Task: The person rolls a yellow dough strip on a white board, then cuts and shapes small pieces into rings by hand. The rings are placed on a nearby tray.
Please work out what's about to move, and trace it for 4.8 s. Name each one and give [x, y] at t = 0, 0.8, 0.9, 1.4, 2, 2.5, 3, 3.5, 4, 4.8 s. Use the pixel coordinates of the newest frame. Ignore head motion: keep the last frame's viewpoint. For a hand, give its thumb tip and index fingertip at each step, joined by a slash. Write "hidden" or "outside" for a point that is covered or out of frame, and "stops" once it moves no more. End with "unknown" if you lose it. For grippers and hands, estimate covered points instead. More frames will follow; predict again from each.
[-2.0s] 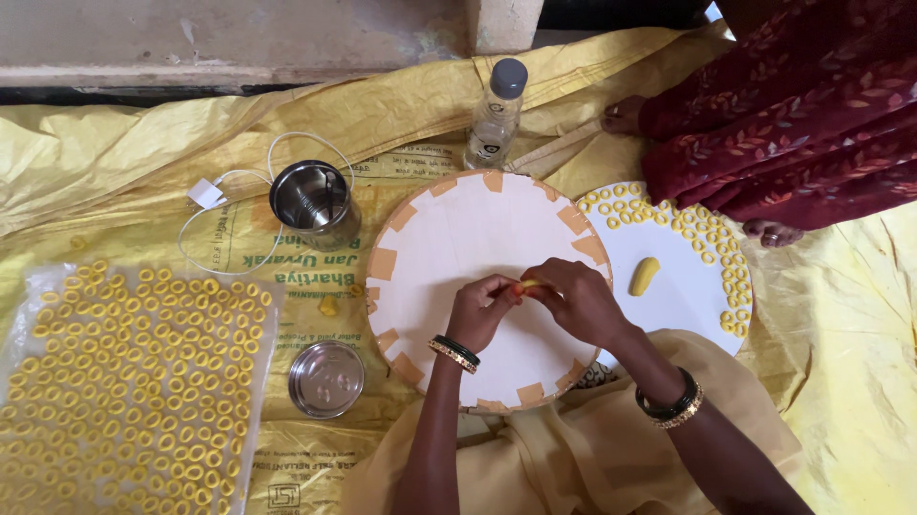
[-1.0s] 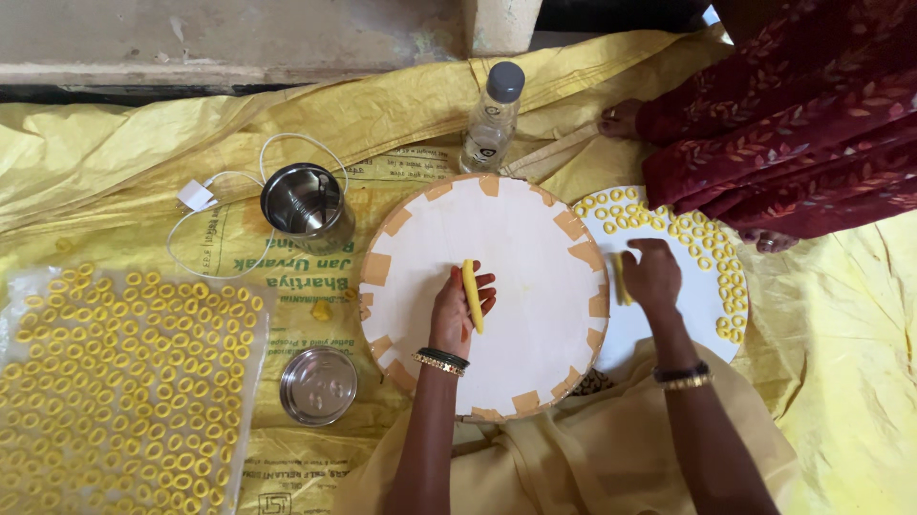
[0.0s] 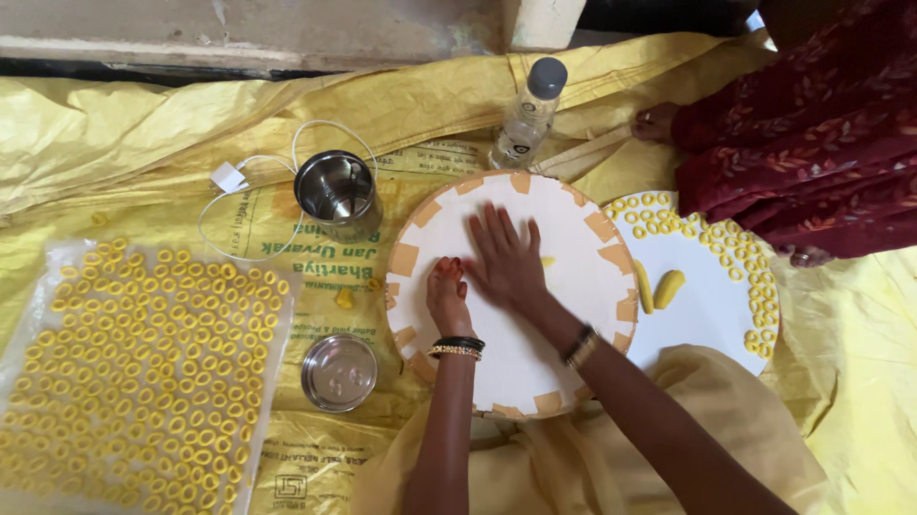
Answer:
yellow dough strip: [524, 266] [556, 319] [550, 300] [539, 266] [542, 282] [542, 285] [538, 287] [534, 299] [535, 281] [543, 313]
right hand: [464, 259]/[475, 212] [514, 371]/[515, 319] [496, 331]/[501, 282] [473, 266]/[466, 227] [477, 293]/[475, 250] [478, 295]/[489, 250] [500, 285]/[491, 243] [508, 305]/[518, 255] [513, 259]/[514, 217] [536, 328]/[541, 280]

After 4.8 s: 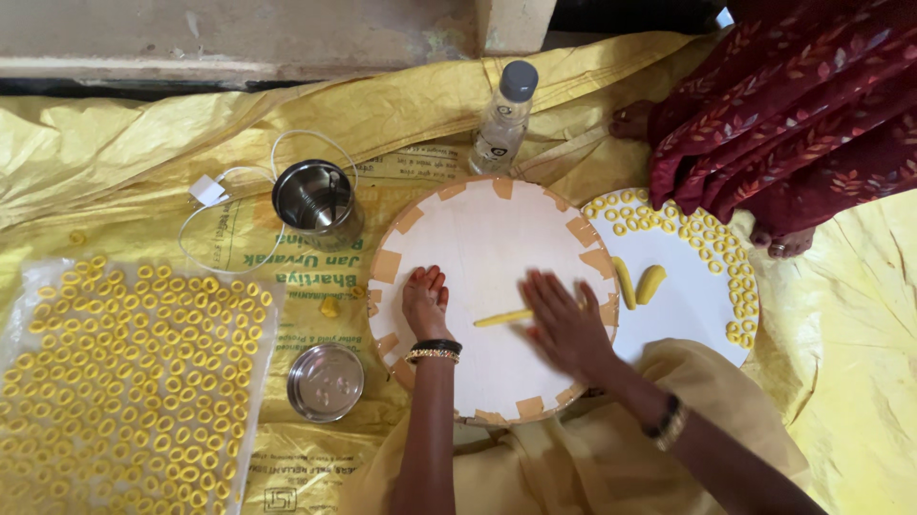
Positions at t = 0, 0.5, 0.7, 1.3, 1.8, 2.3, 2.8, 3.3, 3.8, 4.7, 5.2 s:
yellow dough strip: [530, 313] [528, 276] [537, 320] [533, 249] [539, 315] [532, 258] [541, 301] [536, 255] [548, 322] [541, 325] [518, 255]
left hand: [425, 274]/[423, 268] [424, 276]/[423, 271] [424, 276]/[422, 269] [420, 275]/[422, 270] [422, 275]/[422, 270] [421, 277]/[423, 270] [426, 272]/[429, 264] [425, 276]/[426, 264] [415, 271]/[416, 261] [418, 271]/[415, 260] [403, 271]/[403, 261]
right hand: [524, 328]/[526, 281] [518, 245]/[523, 200] [543, 337]/[541, 288] [521, 189]/[532, 151] [545, 324]/[544, 279] [517, 209]/[523, 169] [528, 300]/[525, 257] [467, 209]/[475, 168] [483, 361]/[484, 311] [473, 374]/[473, 322] [428, 216]/[431, 174]

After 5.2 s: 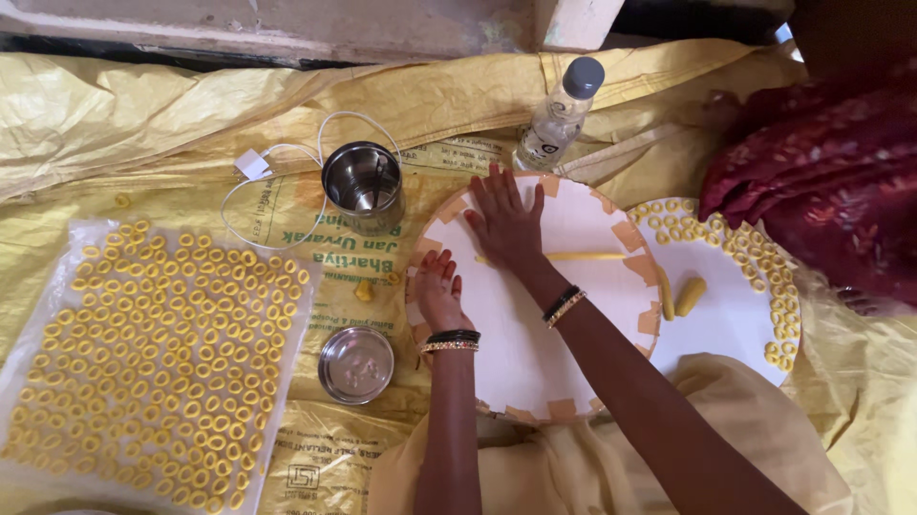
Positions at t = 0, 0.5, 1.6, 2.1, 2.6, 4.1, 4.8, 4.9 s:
yellow dough strip: [552, 256] [560, 328] [556, 332] [549, 270] [553, 318] [553, 268] [515, 282] [513, 282]
left hand: [433, 262]/[432, 252] [430, 261]/[427, 249] [426, 262]/[424, 251] [426, 262]/[425, 253] [424, 261]/[425, 253] [444, 254]/[440, 245] [550, 308]/[543, 263] [551, 308]/[545, 265]
right hand: [464, 208]/[471, 167] [483, 371]/[486, 320] [534, 365]/[534, 315] [516, 223]/[526, 180] [537, 331]/[537, 284] [559, 275]/[556, 248] [558, 271]/[558, 263] [567, 265]/[566, 257]

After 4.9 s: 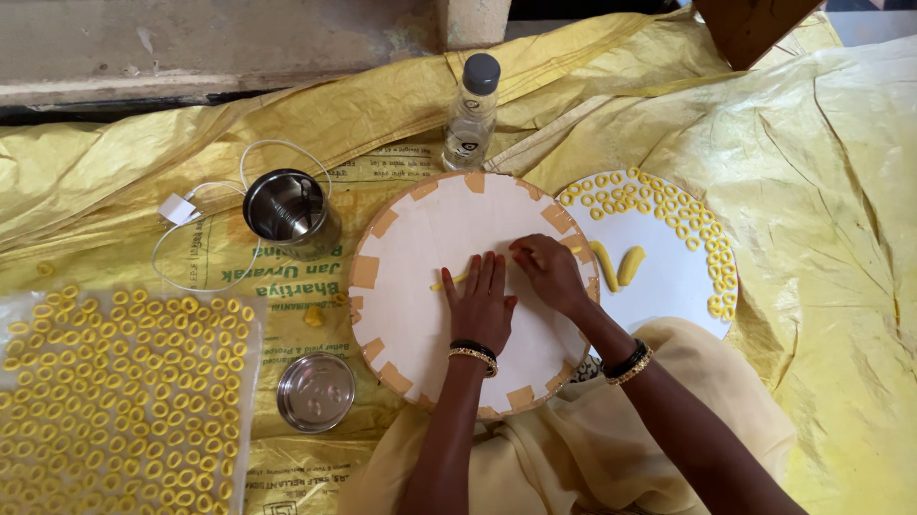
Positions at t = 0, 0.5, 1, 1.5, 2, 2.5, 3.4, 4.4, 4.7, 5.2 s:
yellow dough strip: [470, 279] [465, 275] [462, 278] [472, 276] [470, 245] [493, 303] [495, 308] [497, 309] [488, 274] [497, 279]
thin curved yellow dough strip: [556, 250] [605, 215] [632, 238] [642, 237] stops
left hand: [512, 298]/[498, 257] [502, 298]/[483, 255] [487, 288]/[459, 252] [409, 262]/[392, 246] [390, 266]/[381, 253] [393, 263]/[389, 252] stops
right hand: [518, 254]/[516, 246] [641, 181]/[635, 175] [666, 219]/[655, 211] [511, 271]/[504, 235] [415, 222]/[418, 181] [461, 353]/[456, 306] [477, 356]/[481, 302] [496, 347]/[502, 295] [478, 266]/[477, 221] [489, 281]/[495, 233]

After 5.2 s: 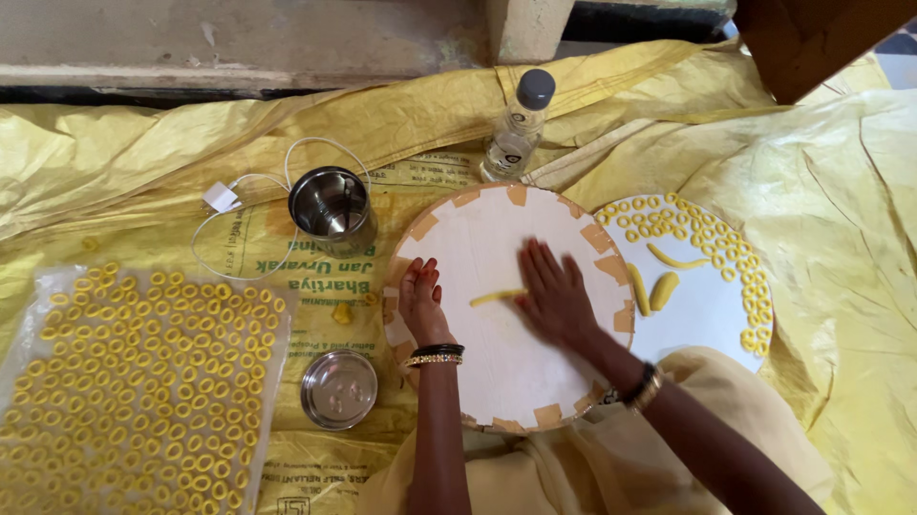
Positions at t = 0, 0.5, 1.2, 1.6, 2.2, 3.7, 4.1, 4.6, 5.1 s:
yellow dough strip: [521, 293] [524, 277] [537, 322] [531, 250] [542, 318] [537, 273] [544, 318] [525, 269] [536, 319]
right hand: [514, 294]/[524, 247] [518, 251]/[536, 208] [543, 357]/[559, 307] [534, 201]/[554, 163] [555, 339]/[568, 291] [461, 267]/[462, 224] [479, 357]/[480, 307] [443, 249]/[450, 204] [468, 351]/[467, 301]

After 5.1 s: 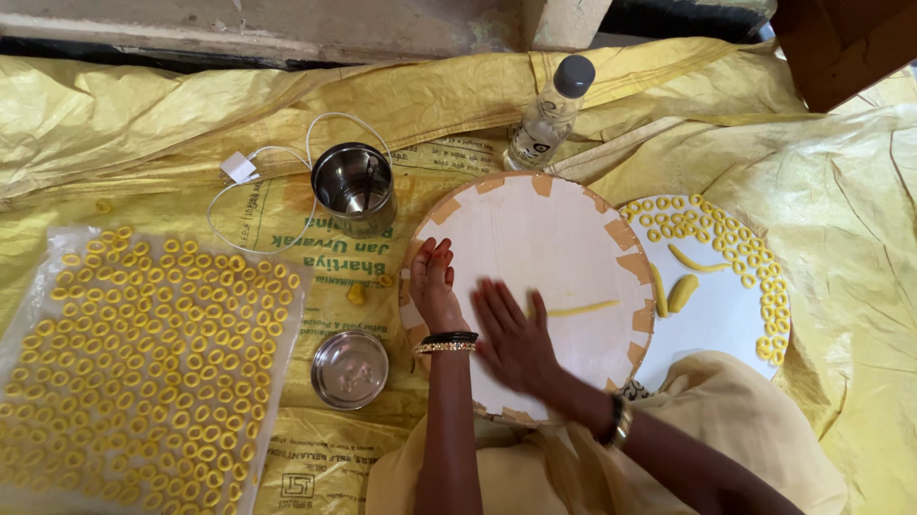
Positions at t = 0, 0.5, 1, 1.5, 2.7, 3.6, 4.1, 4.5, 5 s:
yellow dough strip: [547, 313] [534, 272] [542, 314] [534, 264] [540, 294] [537, 275] [543, 303] [538, 260] [550, 303]
right hand: [477, 340]/[479, 291] [454, 256]/[466, 211] [472, 341]/[470, 294] [487, 222]/[498, 184] [528, 292]/[539, 246] [526, 243]/[544, 202] [543, 299]/[550, 255] [539, 215]/[552, 178] [506, 316]/[511, 268]

